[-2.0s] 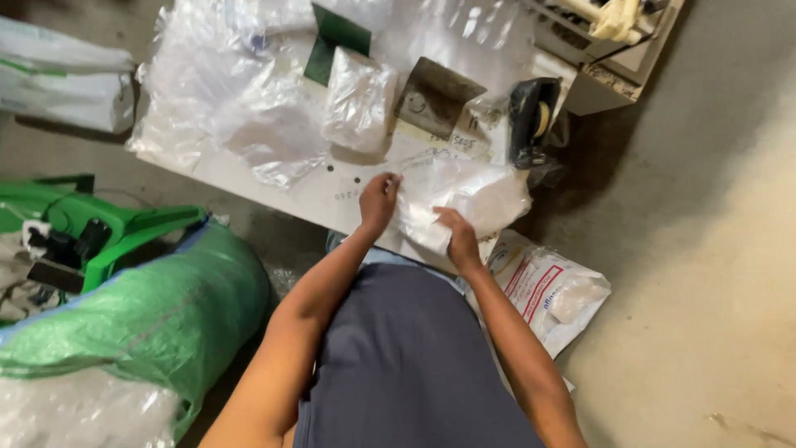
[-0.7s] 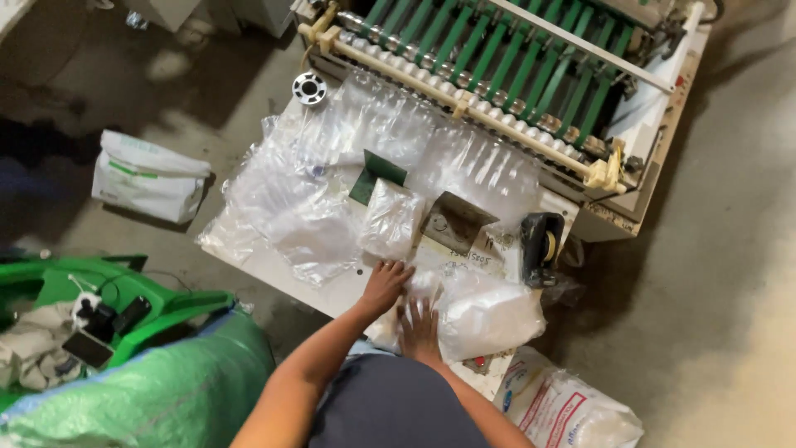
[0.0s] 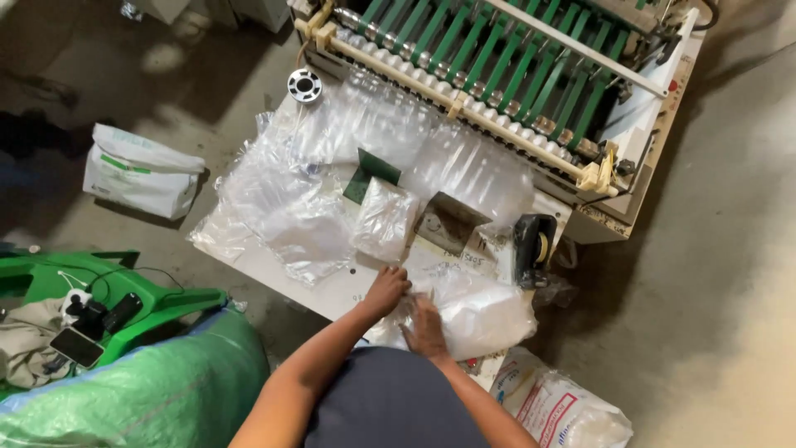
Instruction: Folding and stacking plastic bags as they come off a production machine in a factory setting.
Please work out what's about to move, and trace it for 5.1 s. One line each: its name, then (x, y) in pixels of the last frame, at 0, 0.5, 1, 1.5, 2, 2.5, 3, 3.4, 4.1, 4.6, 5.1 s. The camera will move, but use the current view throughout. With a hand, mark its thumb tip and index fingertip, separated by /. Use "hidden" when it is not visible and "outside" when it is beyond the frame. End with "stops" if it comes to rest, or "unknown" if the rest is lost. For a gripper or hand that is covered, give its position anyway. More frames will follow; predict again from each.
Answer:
folded clear plastic bag packet: (398, 317) (405, 325) (407, 322) (420, 292) (428, 302) (427, 303) (428, 302) (428, 305) (419, 307) (420, 303) (419, 280)
left hand: (407, 296)/(408, 289) (406, 304)/(403, 300) (405, 301)/(401, 292) (409, 289)/(409, 284) (417, 300)/(417, 296) (416, 301)/(417, 297) (419, 302)/(418, 297) (419, 304)/(419, 299) (417, 309)/(415, 304) (423, 313)/(423, 311) (418, 254)/(411, 252)
right hand: (396, 321)/(406, 298) (416, 307)/(421, 303) (417, 300)/(421, 289) (551, 265)/(555, 272) (532, 266)/(536, 270) (547, 263)/(545, 269) (542, 287)/(540, 286) (544, 286)/(544, 293) (552, 299)/(552, 305) (503, 285)/(498, 290) (421, 266)/(420, 275)

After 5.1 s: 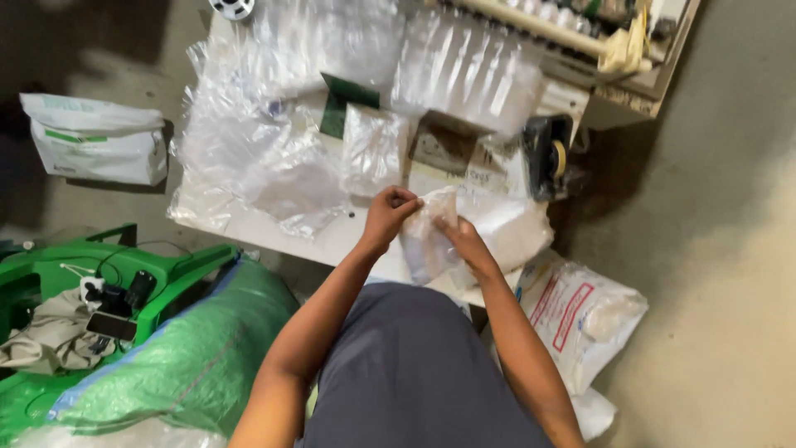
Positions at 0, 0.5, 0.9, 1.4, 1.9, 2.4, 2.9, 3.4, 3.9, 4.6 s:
folded clear plastic bag packet: (429, 234) (374, 137) (378, 143) (388, 136) stops
folded bundle of clear bags: (510, 228) (510, 228) (510, 228) (475, 237) (474, 228) (494, 220) stops
stack of clear plastic bags: (466, 75) (466, 75) (466, 75) (466, 75) (466, 75) (466, 75) (466, 75) (480, 96) (597, 146) (474, 330)
stack of clear plastic bags: (330, 44) (330, 44) (330, 44) (330, 44) (330, 44) (330, 44) (330, 44) (336, 46) (371, 187) (393, 206)
left hand: (423, 200)/(415, 196) (379, 154)/(352, 132) (377, 155)/(353, 127) (441, 242)/(451, 222) (417, 232)/(413, 217) (308, 139)/(327, 139) (249, 34)/(294, 55) (300, 28)/(305, 42) (359, 216)/(343, 207) (439, 325)/(456, 291)
right hand: (429, 214)/(429, 219) (379, 150)/(404, 159) (407, 164)/(420, 164) (457, 239)/(456, 233) (498, 225)/(503, 238) (429, 238)/(427, 238) (520, 142)/(514, 149) (521, 117)/(529, 131) (610, 165)/(649, 162) (503, 362)/(493, 341)

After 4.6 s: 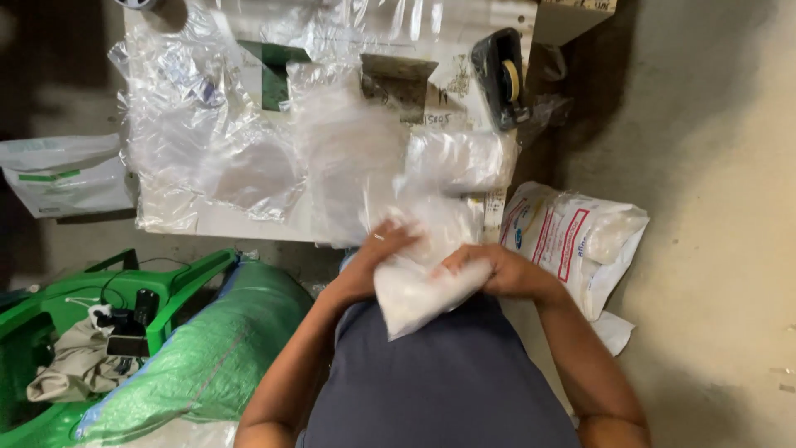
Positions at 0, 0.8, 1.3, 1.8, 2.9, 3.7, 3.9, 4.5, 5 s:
stack of clear plastic bags: (427, 268) (476, 198) (520, 181) (495, 196) (456, 229) (436, 197) (438, 193) (406, 222) (474, 243)
single clear wrapper bag: hidden hidden hidden hidden hidden (249, 168) (252, 172) (340, 223) (438, 225)
left hand: (408, 276)/(417, 237) (448, 205)/(417, 182) (458, 167)/(431, 132) (424, 234)/(422, 225) (443, 237)/(447, 211) (274, 174)/(267, 178) (261, 175)/(262, 187) (383, 198)/(380, 191) (457, 202)/(458, 202)
right hand: (465, 294)/(456, 277) (478, 203)/(492, 197) (518, 202)/(530, 195) (498, 213)/(513, 197) (450, 227)/(484, 224) (428, 225)/(436, 206) (428, 219)/(437, 203) (436, 213)/(442, 203) (495, 228)/(497, 223)

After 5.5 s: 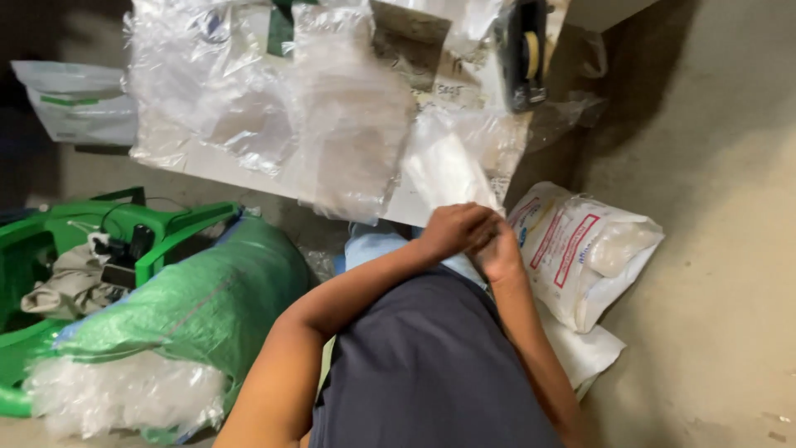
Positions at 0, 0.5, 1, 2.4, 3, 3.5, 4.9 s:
stack of clear plastic bags: (450, 174) (442, 214) (463, 206) stops
stack of clear plastic bags: (352, 131) (352, 131) (358, 125) (412, 199) (460, 143) (466, 138) (428, 155)
single clear wrapper bag: (445, 168) (438, 213) hidden hidden hidden hidden hidden
left hand: (493, 225)/(490, 215) (359, 182)/(362, 174) (354, 149)/(289, 107) (389, 187)/(367, 152) (427, 135)/(401, 103) (461, 155)/(455, 121) (269, 135)/(265, 139)
right hand: (487, 214)/(481, 213) (487, 204)/(494, 187) (373, 144)/(413, 140) (453, 174)/(441, 167) (456, 169)/(470, 151) (467, 142)/(516, 118) (402, 162)/(415, 145)

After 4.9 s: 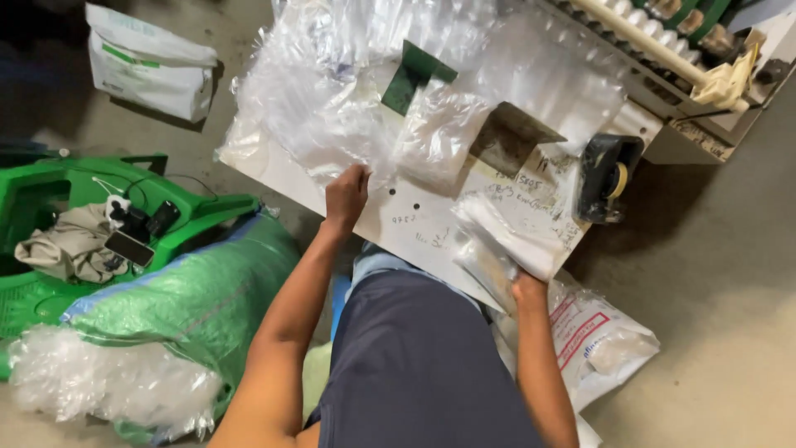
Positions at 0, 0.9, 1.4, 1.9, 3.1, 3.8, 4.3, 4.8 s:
stack of clear plastic bags: (507, 233) (505, 261) (483, 218) (441, 227) (430, 226) (428, 247) (446, 227) (449, 237)
single clear wrapper bag: (354, 152) (466, 231) (490, 219) (446, 229) hidden hidden hidden hidden
left hand: (370, 174)/(363, 176) (507, 231)/(504, 232) (530, 258)/(528, 255) (455, 236)/(471, 220) (440, 211)/(441, 209) (444, 235)/(435, 226) (468, 232)/(467, 237) (475, 245)/(472, 247)
right hand: (490, 237)/(500, 222) (537, 261)/(529, 252) (506, 244)/(494, 240) (471, 212)/(477, 202) (412, 248)/(422, 237) (448, 234)/(452, 210) (623, 194)/(612, 212) (566, 235)/(558, 242)

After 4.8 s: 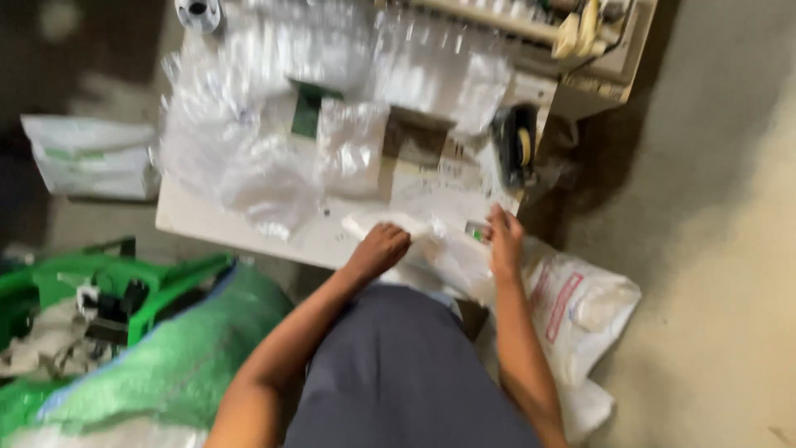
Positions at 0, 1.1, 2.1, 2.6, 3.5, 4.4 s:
stack of clear plastic bags: (458, 261) (450, 251) (411, 226) (415, 245) (465, 205) (462, 200)
stack of clear plastic bags: (388, 239) (344, 130) stops
stack of clear plastic bags: (302, 50) (302, 50) (302, 50) (302, 50) (302, 50) (210, 25)
stack of clear plastic bags: (442, 75) (442, 75) (442, 75) (442, 75) (442, 75) (512, 85)
left hand: (408, 241)/(405, 243) (342, 139)/(301, 117) (415, 214)/(417, 210) (424, 234)/(418, 224) (274, 118)/(295, 127) (238, 60)/(226, 58)
right hand: (494, 209)/(491, 218) (482, 221)/(521, 240) (401, 244)/(416, 224) (425, 239)/(431, 223) (487, 184)/(496, 169) (521, 103)/(544, 116)

